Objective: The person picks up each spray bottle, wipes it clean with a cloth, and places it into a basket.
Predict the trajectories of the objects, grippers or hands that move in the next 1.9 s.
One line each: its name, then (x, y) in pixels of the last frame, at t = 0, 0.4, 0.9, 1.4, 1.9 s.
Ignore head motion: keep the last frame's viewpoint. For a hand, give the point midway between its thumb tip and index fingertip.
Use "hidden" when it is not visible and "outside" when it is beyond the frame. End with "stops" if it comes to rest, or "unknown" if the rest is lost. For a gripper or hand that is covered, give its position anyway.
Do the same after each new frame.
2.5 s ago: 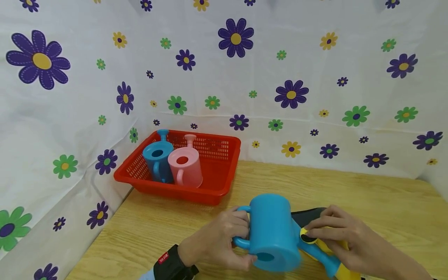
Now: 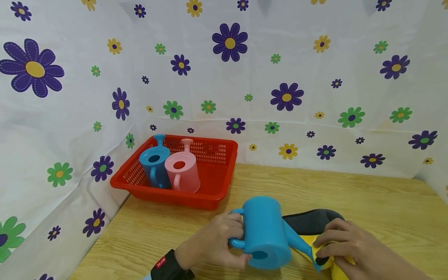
blue plastic watering can: (265, 232) (257, 212) (226, 167) (207, 162) (209, 171)
left hand: (236, 242) (229, 226) (206, 189) (200, 173) (200, 175)
right hand: (309, 249) (321, 238) (318, 249) stops

